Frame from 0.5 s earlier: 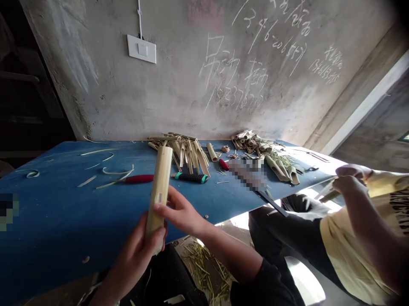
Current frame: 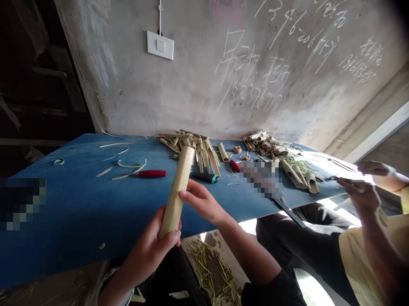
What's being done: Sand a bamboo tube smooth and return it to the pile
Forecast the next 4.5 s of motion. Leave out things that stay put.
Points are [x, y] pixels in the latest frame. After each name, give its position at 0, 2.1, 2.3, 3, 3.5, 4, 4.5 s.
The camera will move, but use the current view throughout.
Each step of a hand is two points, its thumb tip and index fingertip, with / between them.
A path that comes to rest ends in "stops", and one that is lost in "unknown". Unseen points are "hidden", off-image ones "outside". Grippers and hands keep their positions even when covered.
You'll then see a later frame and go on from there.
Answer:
short pale bamboo tube: [177, 194] hidden hidden [225, 173] stops
long greenish bamboo tube: [223, 152] [244, 177] [246, 184] [202, 207] [135, 222] [126, 214] [132, 218]
dark sandpaper pad: [179, 157] [179, 157] [179, 157] [179, 157] [179, 157] [180, 160] [133, 226]
right hand: [180, 193]/[175, 192] [241, 211]/[232, 184] [241, 218]/[231, 190] [218, 234]/[212, 207] [176, 205]/[167, 194] [179, 158]/[181, 158] [142, 224]/[126, 219]

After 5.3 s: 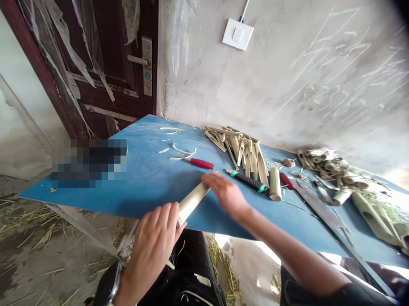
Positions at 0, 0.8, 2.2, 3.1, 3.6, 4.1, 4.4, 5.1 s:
long greenish bamboo tube: [192, 201] [209, 203] [220, 212] [228, 213] [231, 211] [230, 212] [218, 208] [202, 206]
dark sandpaper pad: [206, 182] [198, 212] [244, 193] [242, 205] [224, 218] [217, 230] [265, 189] [222, 202]
left hand: [184, 220]/[179, 205] [189, 230]/[194, 219] [199, 237]/[207, 228] [202, 247]/[219, 238] [204, 256]/[219, 248] [204, 255]/[217, 249] [197, 230]/[205, 221] [188, 225]/[188, 210]
right hand: [211, 190]/[196, 182] [219, 207]/[204, 197] [243, 210]/[224, 196] [247, 215]/[228, 204] [240, 220]/[223, 208] [236, 224]/[219, 212] [272, 199]/[259, 177] [223, 208]/[212, 195]

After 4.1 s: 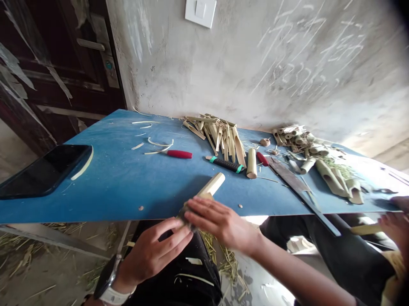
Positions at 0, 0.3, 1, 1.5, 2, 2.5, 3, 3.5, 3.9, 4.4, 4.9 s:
long greenish bamboo tube: [203, 196] [191, 194] [175, 196] [168, 192] [168, 189] [165, 186] [162, 190] [163, 177] [164, 163] [198, 172] [178, 182]
dark sandpaper pad: [188, 215] [232, 168] [192, 188] [177, 182] [182, 177] [167, 187] [183, 165] [215, 154] [214, 156] [215, 181] hidden
left hand: [178, 241]/[192, 232] [173, 219]/[178, 209] [161, 217]/[161, 202] [158, 211]/[151, 201] [156, 206]/[149, 197] [153, 202]/[148, 199] [154, 210]/[143, 206] [142, 208]/[135, 210] [118, 207]/[127, 215] [135, 194]/[149, 215] [148, 205]/[163, 222]
right hand: [211, 206]/[193, 198] [241, 177]/[227, 159] [197, 194]/[186, 184] [181, 191]/[168, 178] [189, 185]/[172, 175] [184, 184]/[166, 175] [185, 178]/[168, 172] [223, 157]/[208, 139] [219, 162]/[207, 146] [223, 169]/[210, 146] [231, 144]/[222, 122]

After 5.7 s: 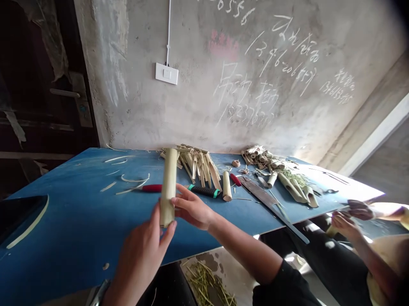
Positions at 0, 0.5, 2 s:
long greenish bamboo tube: [169, 187] [227, 162] [230, 184]
left hand: [174, 221]/[163, 204] [183, 234]/[182, 216] outside/[243, 296]
right hand: [167, 204]/[162, 191] [223, 168]/[228, 166] [210, 185]/[207, 165]

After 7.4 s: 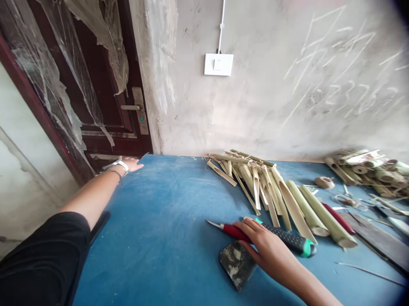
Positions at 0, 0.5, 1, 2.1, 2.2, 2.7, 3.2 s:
red-handled carving knife: [233, 231] [230, 231] [246, 207] hidden hidden [243, 220] [243, 220]
right hand: [242, 236]/[231, 225] [243, 239]/[231, 225] [254, 217]/[244, 209] unknown

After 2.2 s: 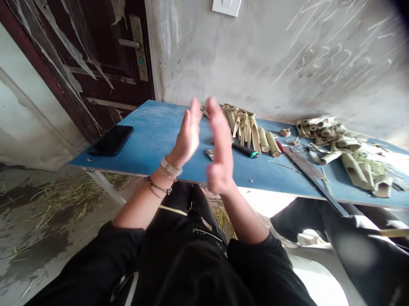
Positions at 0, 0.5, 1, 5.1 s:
left hand: [208, 119]/[226, 101] [172, 226]/[181, 215] [187, 214]/[190, 201] [179, 198]/[183, 197]
right hand: [213, 138]/[194, 103] [211, 225]/[203, 218] [221, 208]/[219, 200] [218, 191]/[214, 189]

